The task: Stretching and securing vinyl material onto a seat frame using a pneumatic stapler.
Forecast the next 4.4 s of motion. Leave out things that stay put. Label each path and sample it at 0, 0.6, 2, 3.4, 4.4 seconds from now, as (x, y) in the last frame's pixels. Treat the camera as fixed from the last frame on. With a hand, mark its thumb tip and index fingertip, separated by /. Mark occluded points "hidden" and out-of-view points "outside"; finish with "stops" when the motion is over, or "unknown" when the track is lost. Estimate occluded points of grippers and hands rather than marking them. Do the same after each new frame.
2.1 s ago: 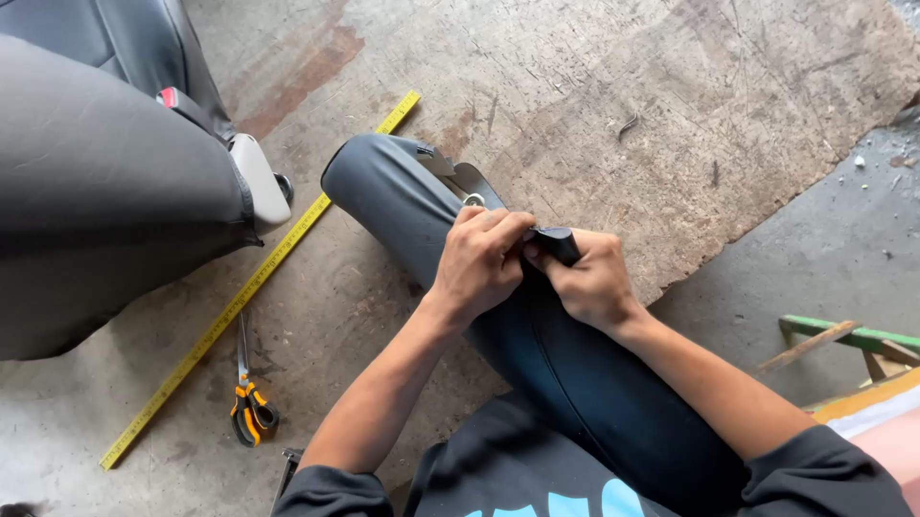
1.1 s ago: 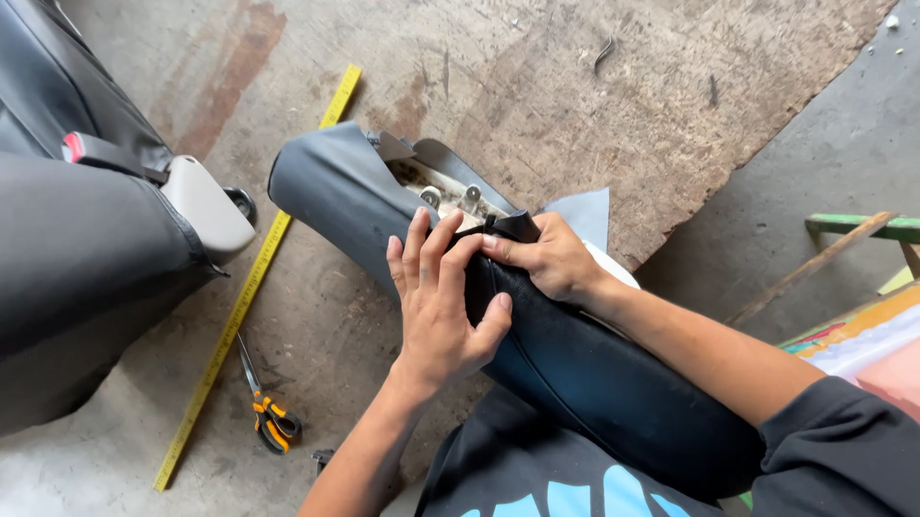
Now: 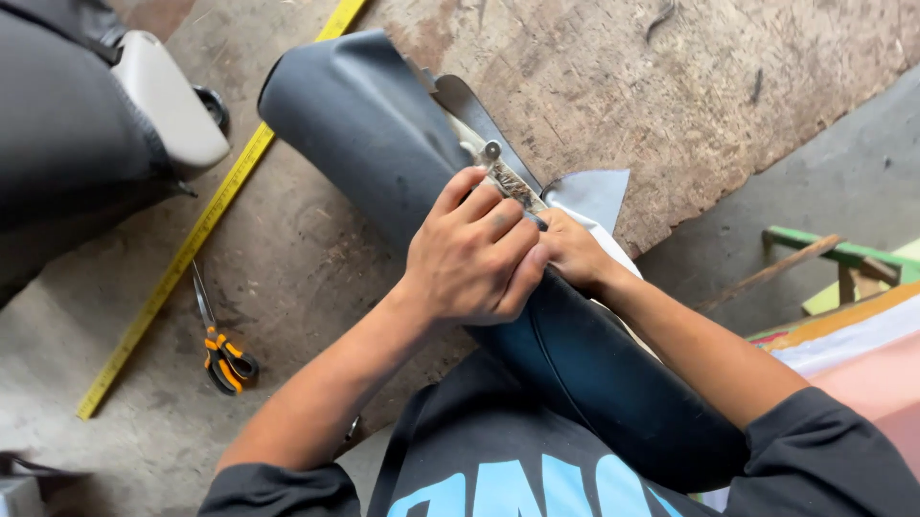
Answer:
motorcycle seat with black vinyl cover: (489, 258) (510, 271) (521, 250) (546, 241) (500, 323)
left hand: (548, 247)/(523, 246) (599, 197)/(546, 218) (640, 114)/(566, 157) (595, 124)/(567, 122) (512, 202)/(486, 192)
right hand: (513, 244)/(535, 263) (640, 302)/(649, 256) (583, 188)/(590, 237) (791, 461)/(852, 457) (482, 312)/(481, 240)

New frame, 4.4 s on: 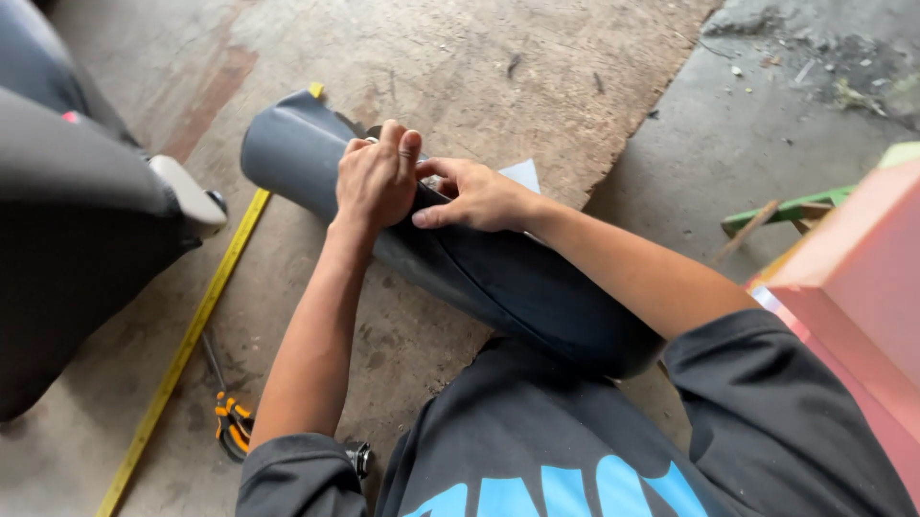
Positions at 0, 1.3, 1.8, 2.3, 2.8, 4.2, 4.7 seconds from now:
motorcycle seat with black vinyl cover: (446, 241) (463, 265) (467, 281) (475, 298) (470, 303) (477, 276) (460, 246)
pneumatic stapler: (355, 460) (325, 482) (283, 491) (346, 356) (356, 351) (309, 375) (303, 476)
left hand: (415, 132)/(404, 148) (381, 470)/(308, 467) (303, 478)/(293, 483) (355, 376)/(349, 382) (364, 367)/(358, 372) (319, 400)/(316, 408) (332, 481)/(291, 465)
right hand: (418, 215)/(408, 176) (417, 362)/(409, 347) (424, 365)/(399, 343) (421, 376)/(397, 344) (420, 368)/(400, 347) (418, 352)/(402, 333) (414, 335)/(412, 319)

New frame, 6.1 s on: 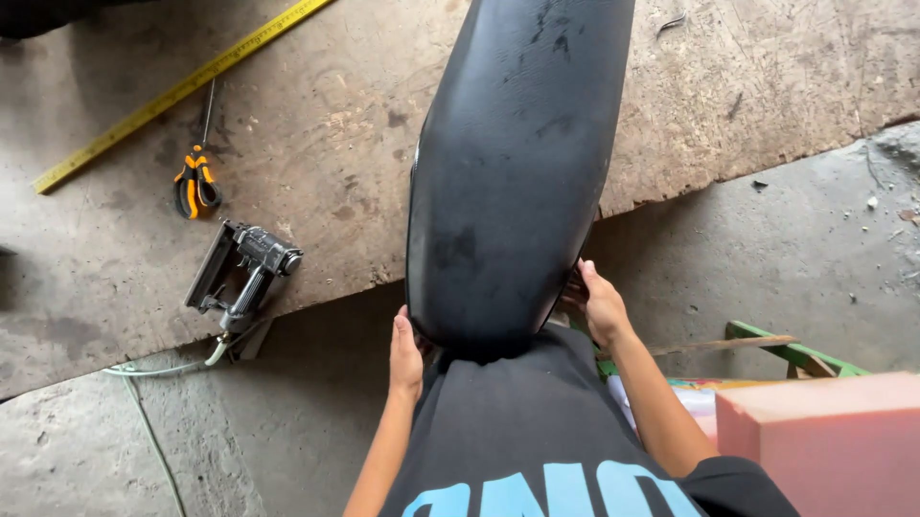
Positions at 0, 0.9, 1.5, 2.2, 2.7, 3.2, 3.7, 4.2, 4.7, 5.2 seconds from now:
motorcycle seat with black vinyl cover: (517, 151) (509, 165) (525, 136) (558, 119) (565, 125) (584, 123) (604, 98) (601, 96) (605, 94) (628, 92)
left hand: (399, 314)/(408, 303) (412, 332)/(438, 314) (415, 327)/(437, 310) (376, 274)/(373, 257) (552, 88)/(502, 29) (630, 77)/(613, 45) (601, 49)/(612, 21) (563, 73)/(596, 24) (568, 52)/outside (598, 17)/(588, 31)
right hand: (585, 260)/(571, 259) (610, 242)/(634, 227) outside outside (641, 59)/outside (626, 80)/(634, 32) (638, 28)/(662, 5) (644, 42)/(607, 1) (625, 54)/outside outside

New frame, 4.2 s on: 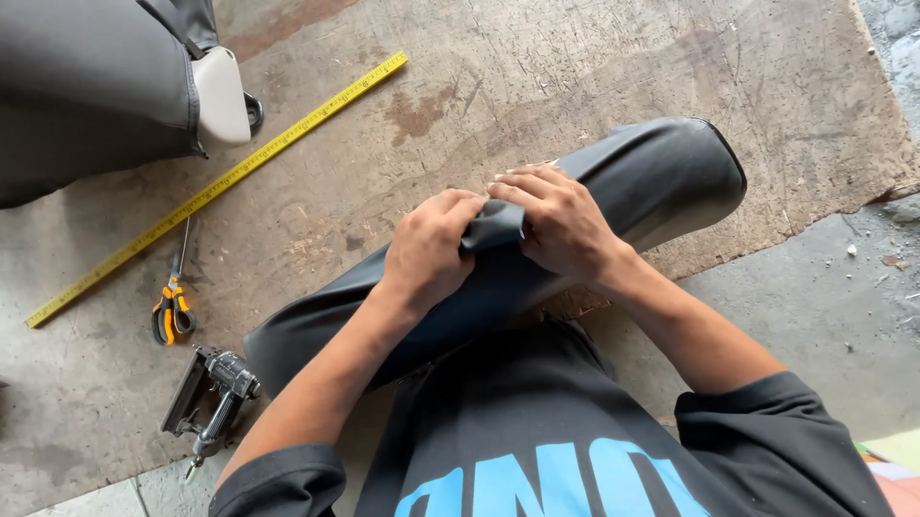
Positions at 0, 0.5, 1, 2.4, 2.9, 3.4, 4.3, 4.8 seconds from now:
motorcycle seat with black vinyl cover: (496, 266) (503, 260) (517, 265) (502, 296) (480, 294) (473, 305) (491, 284) (510, 266)
left hand: (464, 244)/(484, 207) (467, 225)/(479, 182) (483, 204)/(477, 214) (511, 242)/(505, 258) (498, 224)/(480, 243) (522, 291)/(477, 275) (479, 257)/(497, 241) (486, 289)/(504, 242)
right hand: (529, 219)/(489, 193) (521, 219)/(500, 179) (510, 185)/(512, 182) (502, 261)/(498, 235) (506, 274)/(464, 241) (500, 266)/(494, 260) (560, 249)/(504, 237) (519, 247)/(506, 227)

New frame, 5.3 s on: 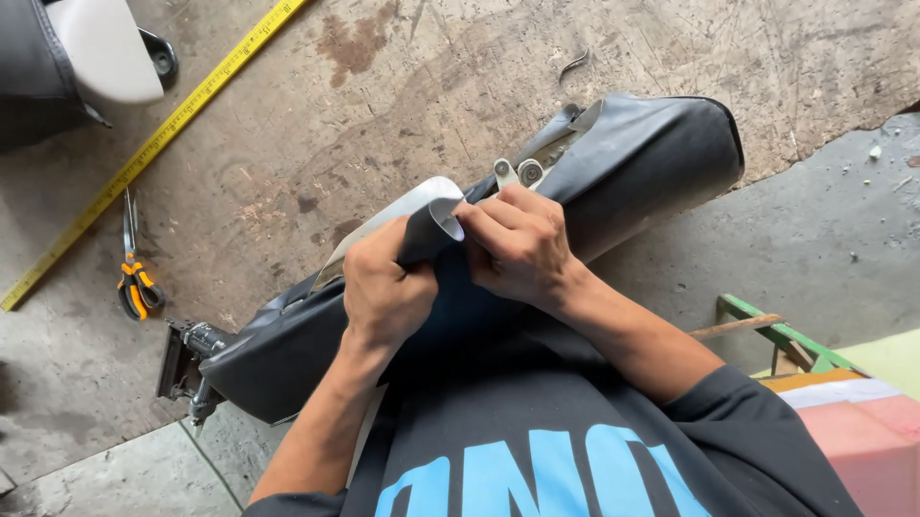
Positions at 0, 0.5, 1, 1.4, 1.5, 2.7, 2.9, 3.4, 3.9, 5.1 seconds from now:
motorcycle seat with black vinyl cover: (474, 258) (472, 252) (458, 257) (454, 261) (454, 252) (416, 158) (409, 145) (353, 29) (339, 70) (286, 122)
left hand: (416, 262)/(426, 254) (438, 219)/(433, 233) (433, 216)/(431, 218) (443, 210)/(422, 213) (446, 209)/(425, 219) (381, 307)/(392, 288) (344, 288)/(392, 231) (239, 208)/(232, 183) (256, 198)/(254, 176) (234, 230)/(270, 208)
right hand: (473, 223)/(454, 222) (442, 210)/(464, 208) (403, 283)/(400, 234) (408, 259)/(404, 230) (417, 254)/(415, 229) (379, 13)/(425, 34) outside outside outside/(496, 12) (455, 138)/(446, 116)

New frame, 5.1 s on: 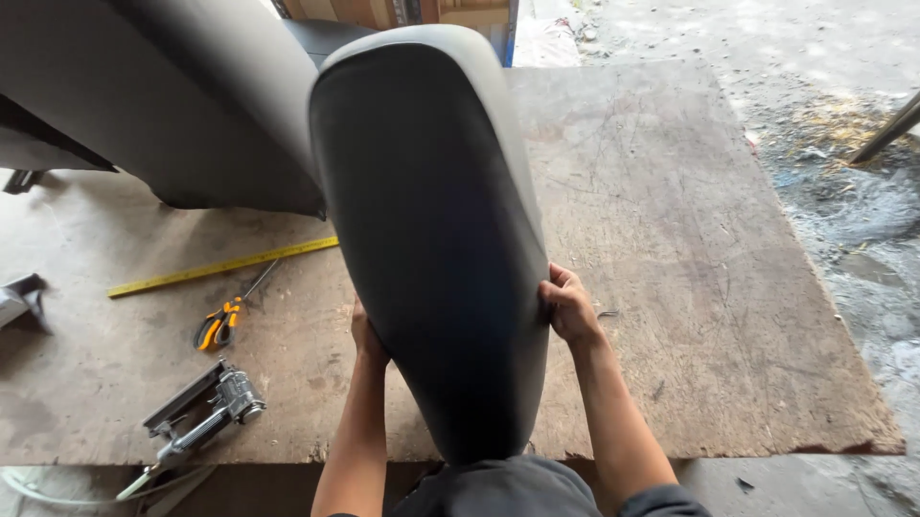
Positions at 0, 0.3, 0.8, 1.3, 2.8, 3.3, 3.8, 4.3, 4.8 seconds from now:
motorcycle seat with black vinyl cover: (443, 237) (414, 269) (484, 309) (473, 335) (454, 356) (453, 359) (462, 357) (466, 358) (455, 358)
pneumatic stapler: (206, 411) (206, 411) (206, 411) (206, 411) (364, 389) (388, 385) (404, 372) (405, 371) (411, 366)
left hand: (366, 281)/(390, 283) (378, 291)/(403, 291) (426, 325)/(470, 322) (400, 370)/(430, 379) (365, 404)/(355, 410) (387, 398)/(383, 396) (405, 387)/(401, 384) (401, 385)/(400, 382) (409, 380)/(407, 376)
right hand: (535, 284)/(531, 274) (459, 308)/(480, 293) (478, 342)/(487, 325) (431, 419)/(435, 403) (427, 416)/(428, 426) (410, 433)/(415, 431) (422, 421)/(420, 423) (425, 416)/(423, 419) (424, 421)/(420, 426)

